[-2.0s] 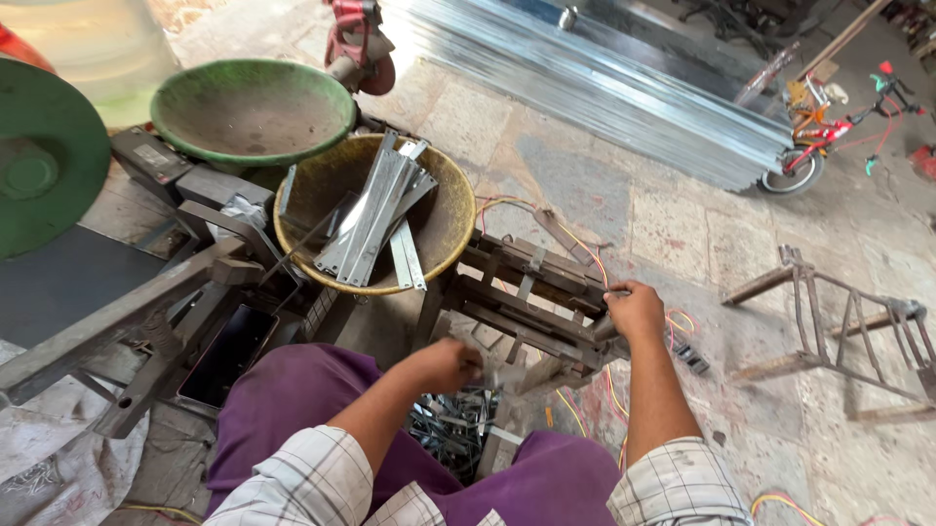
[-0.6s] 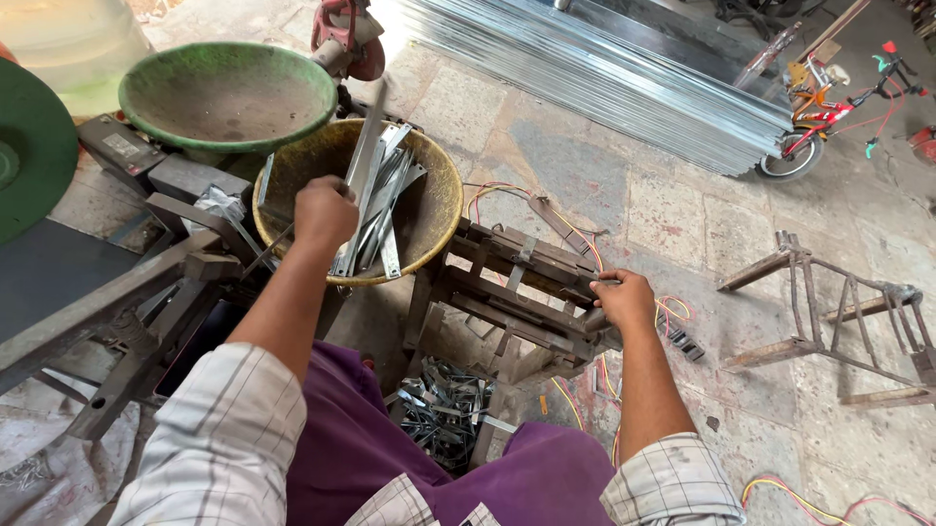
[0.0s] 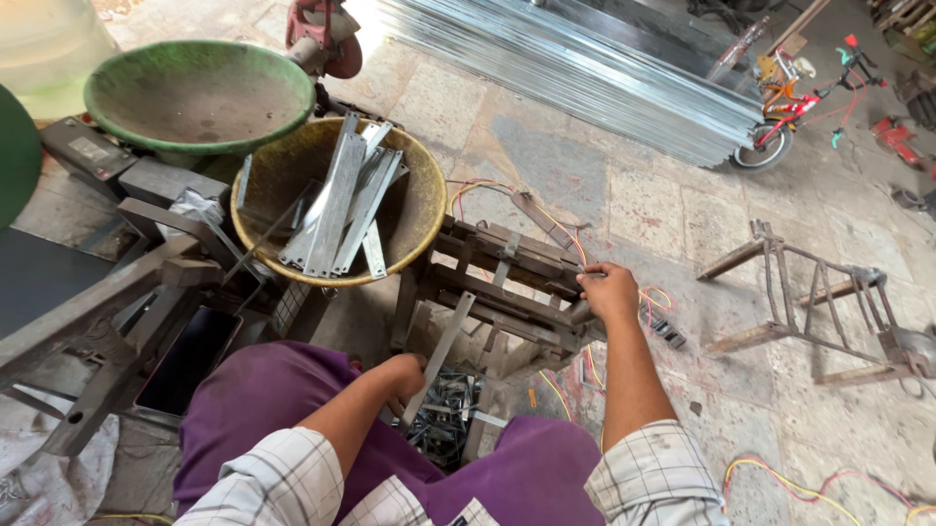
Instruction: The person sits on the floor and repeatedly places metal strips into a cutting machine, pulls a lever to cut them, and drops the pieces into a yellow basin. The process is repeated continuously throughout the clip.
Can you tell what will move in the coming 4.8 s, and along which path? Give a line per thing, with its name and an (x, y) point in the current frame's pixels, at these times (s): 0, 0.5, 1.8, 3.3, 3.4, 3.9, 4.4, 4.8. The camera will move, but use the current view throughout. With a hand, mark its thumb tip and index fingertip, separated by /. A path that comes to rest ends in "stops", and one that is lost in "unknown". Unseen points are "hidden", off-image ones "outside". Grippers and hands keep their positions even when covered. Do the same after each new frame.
metal machine lever: (586, 289) (589, 287) (580, 306) (585, 293) (583, 295) (581, 296) (572, 311) (570, 347)
galvanized metal strip: (439, 355) (455, 315) (460, 298) (437, 337) (433, 331) (462, 295) stops
left hand: (415, 384)/(431, 370) (442, 330)/(449, 316) (442, 315)/(462, 294) (426, 356)/(428, 347) (424, 351)/(426, 344) (458, 313)/(456, 320) (457, 310)/(456, 320) (445, 301)/(442, 296)
right hand: (580, 281)/(586, 275) (582, 278)/(586, 273) (572, 323)/(579, 317) (580, 289)/(589, 276) (578, 290)/(588, 278) (576, 294)/(586, 283) (564, 324)/(573, 311) (541, 379)/(542, 362)

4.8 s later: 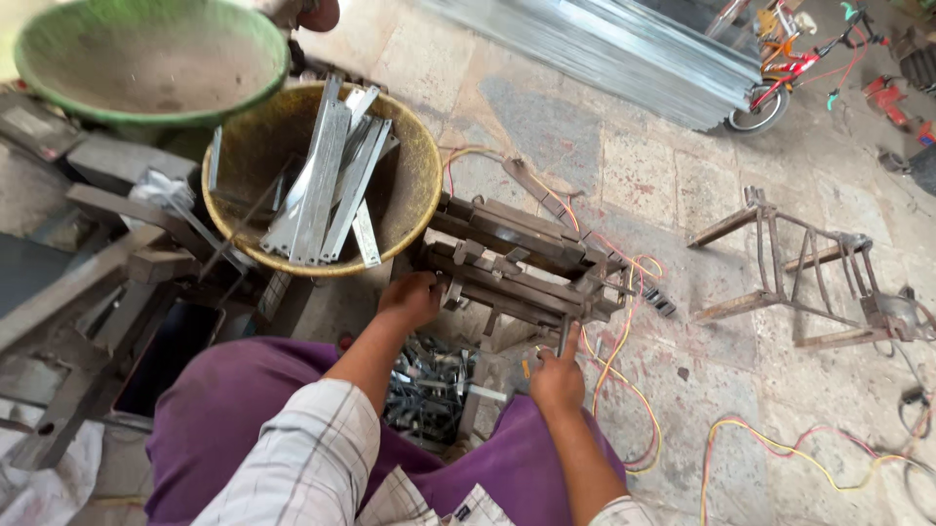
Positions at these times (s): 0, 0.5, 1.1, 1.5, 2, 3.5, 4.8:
metal machine lever: (569, 338) (577, 287) (578, 289) (578, 289) (581, 284) (585, 281) (578, 299)
galvanized metal strip: (456, 281) (463, 268) (431, 351) hidden hidden hidden hidden
left hand: (440, 292)/(437, 286) (454, 298)/(454, 289) (427, 359)/(432, 351) (430, 221)/(433, 224) (354, 183)/(347, 171) (436, 317)/(439, 307) (444, 308)/(445, 299)
right hand: (540, 371)/(541, 353) (577, 290)/(583, 276) (572, 284)/(581, 268) (573, 286)/(582, 271) (574, 281)/(584, 268) (577, 278)/(586, 268) (568, 310)/(576, 299)

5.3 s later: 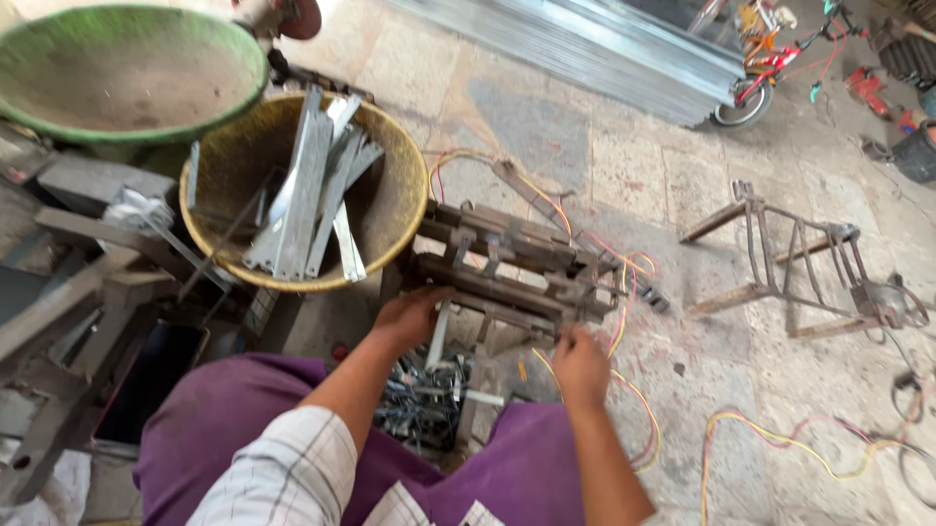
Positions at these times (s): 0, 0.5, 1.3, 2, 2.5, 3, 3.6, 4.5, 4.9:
metal machine lever: (567, 324) (580, 275) (586, 275) (585, 274) (581, 274) (577, 277) (567, 338) (574, 276) (574, 278)
galvanized metal strip: (445, 307) (442, 296) (438, 280) (447, 285) (451, 278) (450, 276) (449, 288) (426, 318) hidden
left hand: (438, 310)/(452, 288) (435, 313)/(431, 301) (421, 311)/(421, 288) (445, 298)/(442, 306) (447, 290)/(444, 306) (445, 290)/(444, 304) (426, 308)/(430, 292) (423, 322)/(434, 312) (436, 273)/(443, 267)
right hand: (566, 336)/(567, 326) (579, 265)/(588, 256) (583, 261)/(590, 257) (584, 260)/(590, 258) (581, 262)/(588, 259) (572, 270)/(580, 265) (548, 362)/(542, 348) (571, 266)/(577, 256) (570, 265)/(576, 258)

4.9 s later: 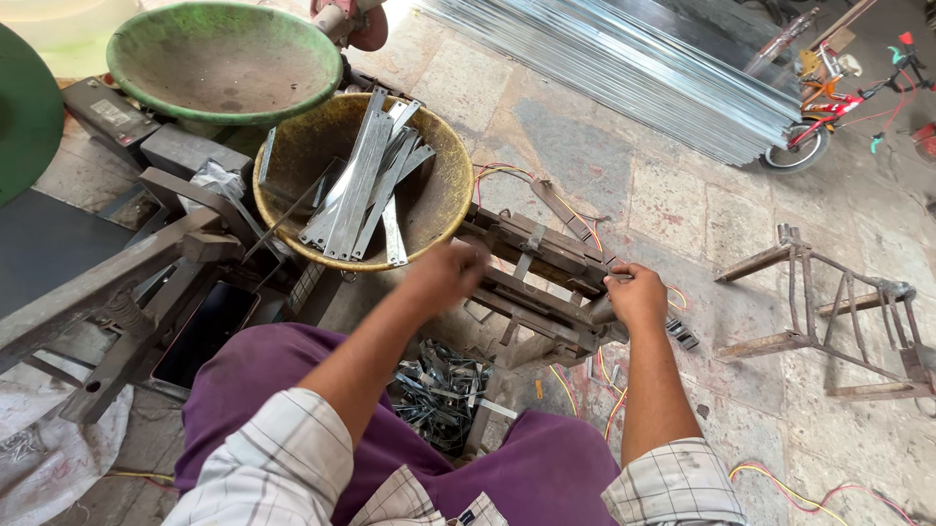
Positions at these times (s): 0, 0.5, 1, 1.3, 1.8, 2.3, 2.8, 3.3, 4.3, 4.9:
metal machine lever: (610, 292) (611, 291) (610, 292) (612, 291) (611, 290) (614, 293) (615, 289) (617, 291) (609, 295) (597, 344)
galvanized metal strip: hidden hidden hidden hidden (408, 111) (458, 355) (455, 354) (471, 312) (480, 303) (479, 317)
left hand: (480, 268)/(486, 263) (395, 204)/(391, 198) (399, 199)/(392, 198) (371, 180)/(369, 174) (408, 172)/(419, 160) (450, 362)/(453, 365) (454, 362)/(452, 367) (468, 315)/(467, 308) (475, 306)/(469, 303) (467, 300)/(484, 285)
right hand: (607, 279)/(613, 273) (607, 282)/(614, 277) (606, 281)/(614, 275) (608, 281)/(614, 276) (607, 278)/(615, 274) (611, 281)/(617, 278) (611, 279)/(617, 276) (614, 278)/(619, 276) (606, 292)/(612, 285) (590, 363)/(585, 356)

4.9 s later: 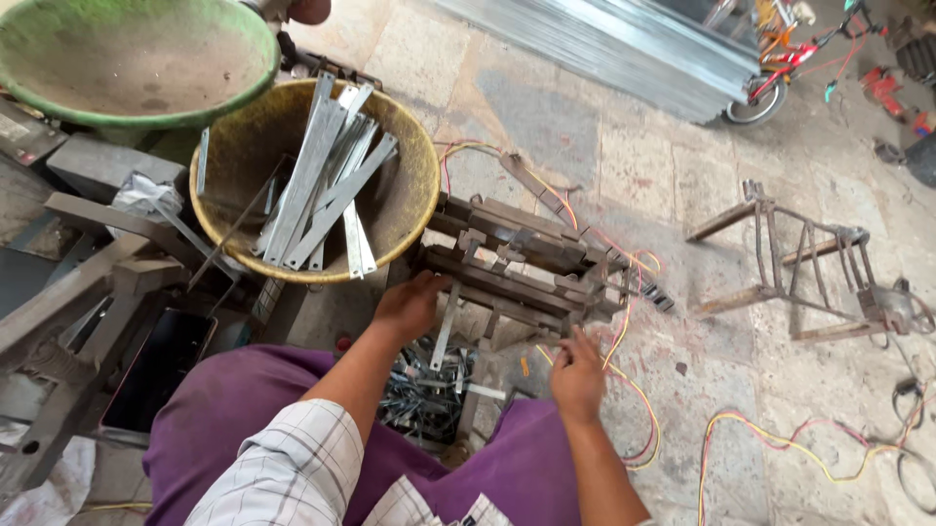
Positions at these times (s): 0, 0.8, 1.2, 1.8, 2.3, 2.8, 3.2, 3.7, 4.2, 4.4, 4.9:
metal machine lever: (570, 327) (589, 276) (589, 271) (590, 271) (590, 270) (583, 286) (585, 273) (586, 278) (569, 323) (573, 326) (578, 276)
galvanized metal strip: (448, 310) (443, 296) (460, 277) (443, 311) (457, 272) (458, 269) (457, 269) (458, 270) (454, 274) (460, 277) (465, 269)
left hand: (434, 293)/(450, 275) (442, 313)/(433, 306) (422, 310)/(424, 302) (439, 321)/(434, 320) (452, 294)/(447, 300) (453, 290)/(449, 298) (451, 290)/(448, 297) (451, 291)/(448, 296) (446, 278)/(438, 286) (436, 292)/(442, 278) (451, 298)/(453, 286)
right hand: (565, 347)/(560, 340) (587, 262)/(595, 256) (588, 258)/(594, 254) (589, 257)/(595, 255) (590, 259)/(596, 256) (577, 285)/(582, 278) (580, 266)/(587, 259) (582, 272)/(588, 264) (539, 358)/(542, 342) (547, 354)/(546, 346) (573, 261)/(580, 251)

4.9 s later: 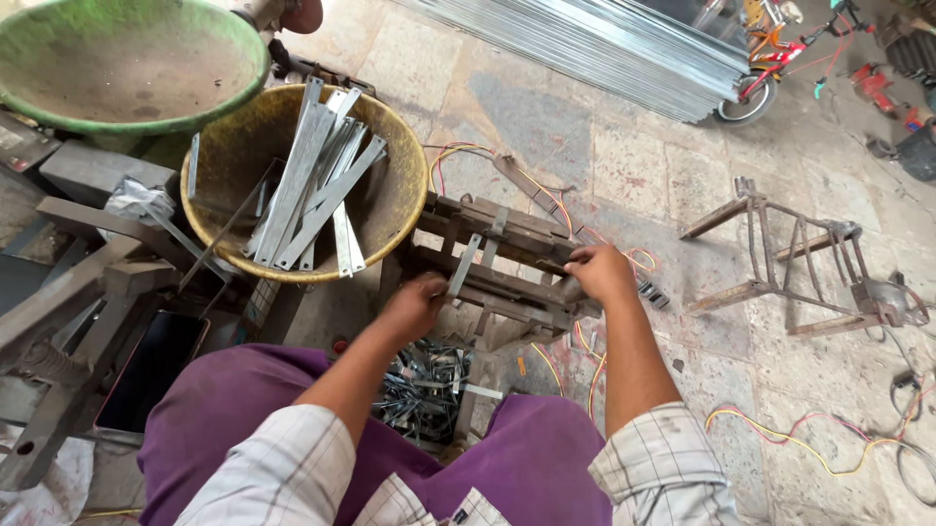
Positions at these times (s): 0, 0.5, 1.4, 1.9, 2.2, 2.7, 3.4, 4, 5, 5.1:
metal machine lever: (575, 273) (574, 267) (577, 268) (583, 267) (586, 268) (584, 267) (568, 323) (583, 275) (589, 266) (590, 266)
galvanized metal strip: (462, 269) (451, 351) hidden hidden hidden hidden hidden hidden hidden hidden
galvanized metal strip: hidden hidden (363, 166) (429, 328) (432, 332) (450, 294) (449, 302) (456, 296) (467, 279) (457, 270)
left hand: (449, 298)/(451, 286) (437, 356)/(444, 321) (342, 183)/(342, 176) (426, 347)/(427, 344) (432, 332)/(431, 323) (446, 302)/(445, 293) (445, 290)/(442, 287) (449, 293)/(459, 279) (444, 312)/(438, 299) (438, 310)/(435, 308)
right hand: (569, 259)/(576, 249) (569, 259)/(575, 248) (572, 256)/(577, 249) (578, 258)/(582, 252) (580, 259)/(584, 252) (580, 255)/(583, 250) (539, 360)/(541, 344) (582, 272)/(586, 267) (585, 258)/(592, 250) (586, 255)/(592, 248)

